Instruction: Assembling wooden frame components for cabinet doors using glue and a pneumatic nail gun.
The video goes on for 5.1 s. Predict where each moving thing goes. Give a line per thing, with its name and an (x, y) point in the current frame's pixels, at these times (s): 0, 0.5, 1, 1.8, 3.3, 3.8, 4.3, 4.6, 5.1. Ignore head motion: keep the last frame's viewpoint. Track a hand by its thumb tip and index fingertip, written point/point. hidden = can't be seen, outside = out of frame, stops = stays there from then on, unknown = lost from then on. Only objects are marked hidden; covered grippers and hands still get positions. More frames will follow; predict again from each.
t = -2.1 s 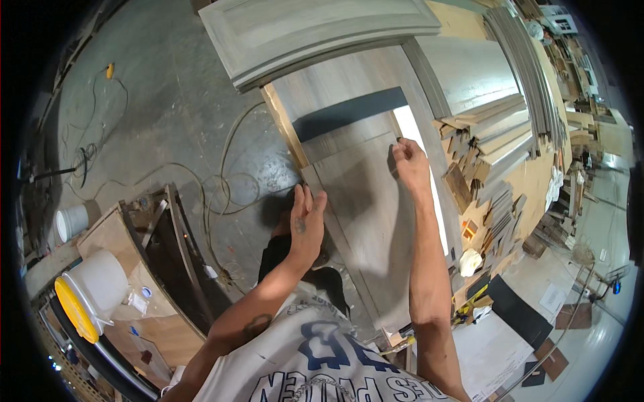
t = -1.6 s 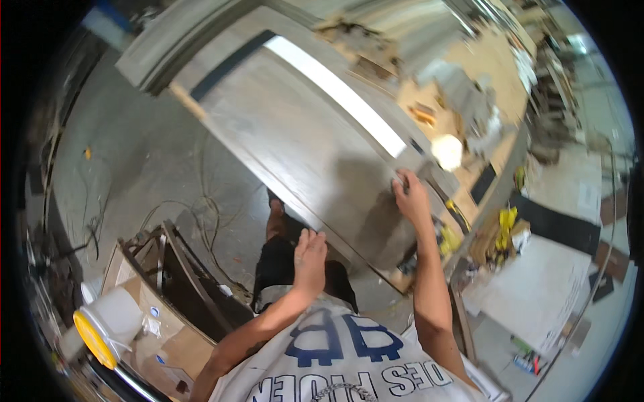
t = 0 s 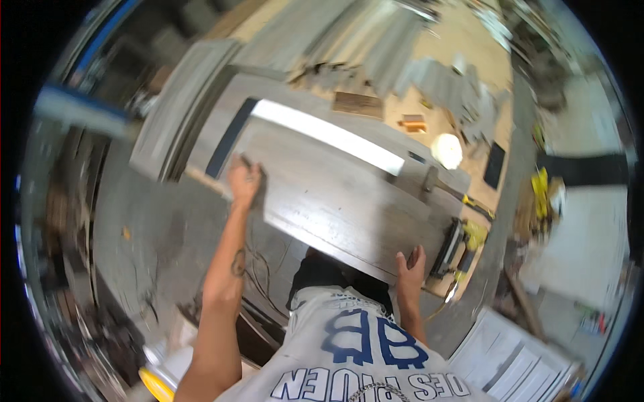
grey wooden cabinet door: (332, 206) (325, 212) (319, 215) (322, 217) (269, 188) (265, 191) (261, 164) stops
yellow pneumatic nail gun: (460, 246) (460, 246) (457, 266) (430, 266) (248, 153) (246, 154) (242, 189) stops
left hand: (259, 167)/(242, 160) (247, 159)/(229, 149) (246, 158)/(226, 149) (246, 159)/(227, 149) (256, 206)/(257, 211) (255, 207)/(255, 210) stops
right hand: (403, 255)/(421, 247) (440, 261)/(456, 261) (454, 282)/(455, 275) (425, 279)/(427, 281) (248, 158)/(253, 159) (243, 160)/(252, 158) (241, 205)/(243, 202) stops

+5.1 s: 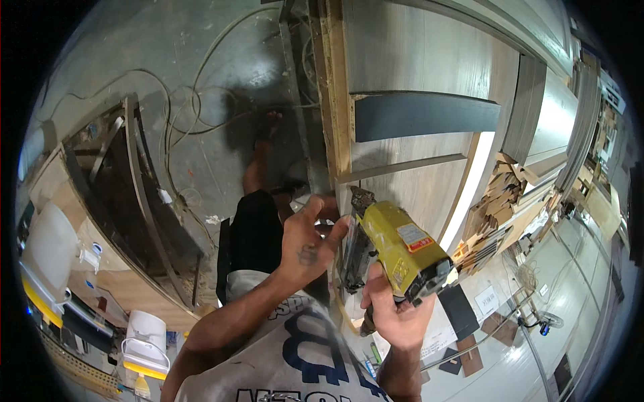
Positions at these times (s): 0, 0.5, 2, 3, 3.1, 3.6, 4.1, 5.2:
grey wooden cabinet door: (418, 206) (419, 203) hidden (421, 225) (422, 225) (422, 226) (397, 230) (411, 247)
yellow pneumatic nail gun: (392, 251) (393, 250) (481, 216) (481, 213) (481, 211) (482, 218) (468, 237) (422, 283)
right hand: (369, 277)/(375, 265) (378, 271)/(379, 264) (478, 217)/(467, 215) (477, 216)/(468, 217) (477, 215)/(467, 216) (483, 219)/(470, 224) (469, 234)/(460, 235) (422, 284)/(414, 280)

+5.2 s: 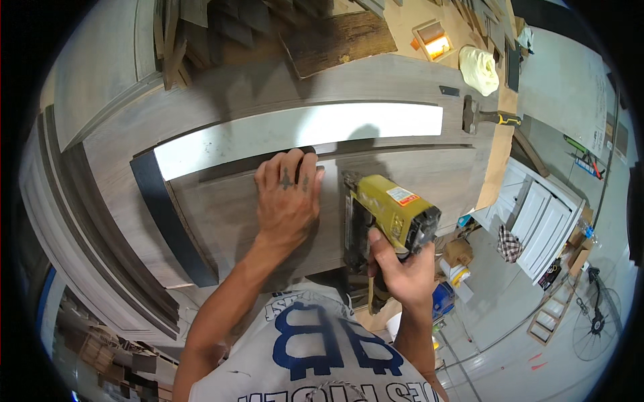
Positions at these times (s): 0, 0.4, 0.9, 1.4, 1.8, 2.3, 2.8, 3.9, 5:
grey wooden cabinet door: (327, 216) (328, 212) (339, 205) (360, 203) (367, 200) (407, 189) (417, 185) (391, 186) hidden
yellow pneumatic nail gun: (387, 216) (383, 207) (446, 213) (434, 197) (449, 201) (489, 191) (487, 189) (481, 238) (454, 261)
left hand: (319, 176)/(315, 156) (320, 176)/(313, 159) (378, 167)/(379, 150) (374, 163)/(379, 151) (382, 163)/(390, 148) (449, 164)/(456, 146) (452, 162)/(461, 147) (411, 238)/(437, 212) unknown
right hand: (371, 236)/(372, 229) (364, 224)/(365, 220) (440, 219)/(435, 224) (422, 211)/(419, 212) (439, 213)/(436, 213) (482, 201)/(479, 199) (480, 202)/(478, 202) (474, 247)/(472, 247) (445, 273)/(451, 263)

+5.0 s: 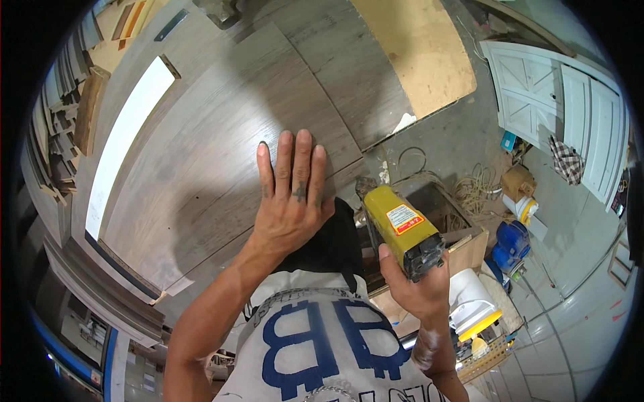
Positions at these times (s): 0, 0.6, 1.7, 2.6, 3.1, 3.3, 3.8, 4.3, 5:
grey wooden cabinet door: hidden (221, 169) (192, 188) (185, 198) (181, 208) (183, 205) (191, 187) (182, 189) (103, 263)
yellow pneumatic nail gun: (399, 229) (408, 212) (274, 293) (244, 302) (214, 308) (215, 308) (371, 179) (382, 62) (382, 62)
right hand: (379, 256)/(392, 235) (390, 238)/(395, 234) (291, 290)/(298, 287) (267, 302)/(277, 294) (241, 309)/(247, 300) (243, 308)/(248, 297) (365, 168)/(395, 154) (324, 158)/(341, 108) outside

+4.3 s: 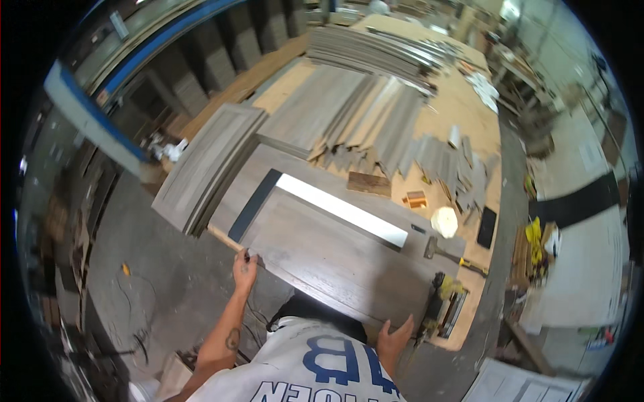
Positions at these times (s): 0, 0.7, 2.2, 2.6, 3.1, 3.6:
grey wooden cabinet door: (337, 259) (337, 230) (316, 210) (321, 202) (398, 217) (367, 271)
left hand: (254, 257)/(246, 249) (258, 182)/(255, 186) (249, 177)/(216, 137) (263, 201)/(230, 168) (325, 209)/(314, 139) (378, 275)/(420, 267)
right hand: (387, 323)/(412, 314) (462, 284)/(466, 280) (426, 218)/(483, 171) (437, 222)/(487, 210) (426, 258)/(454, 249) (462, 255)/(467, 251)

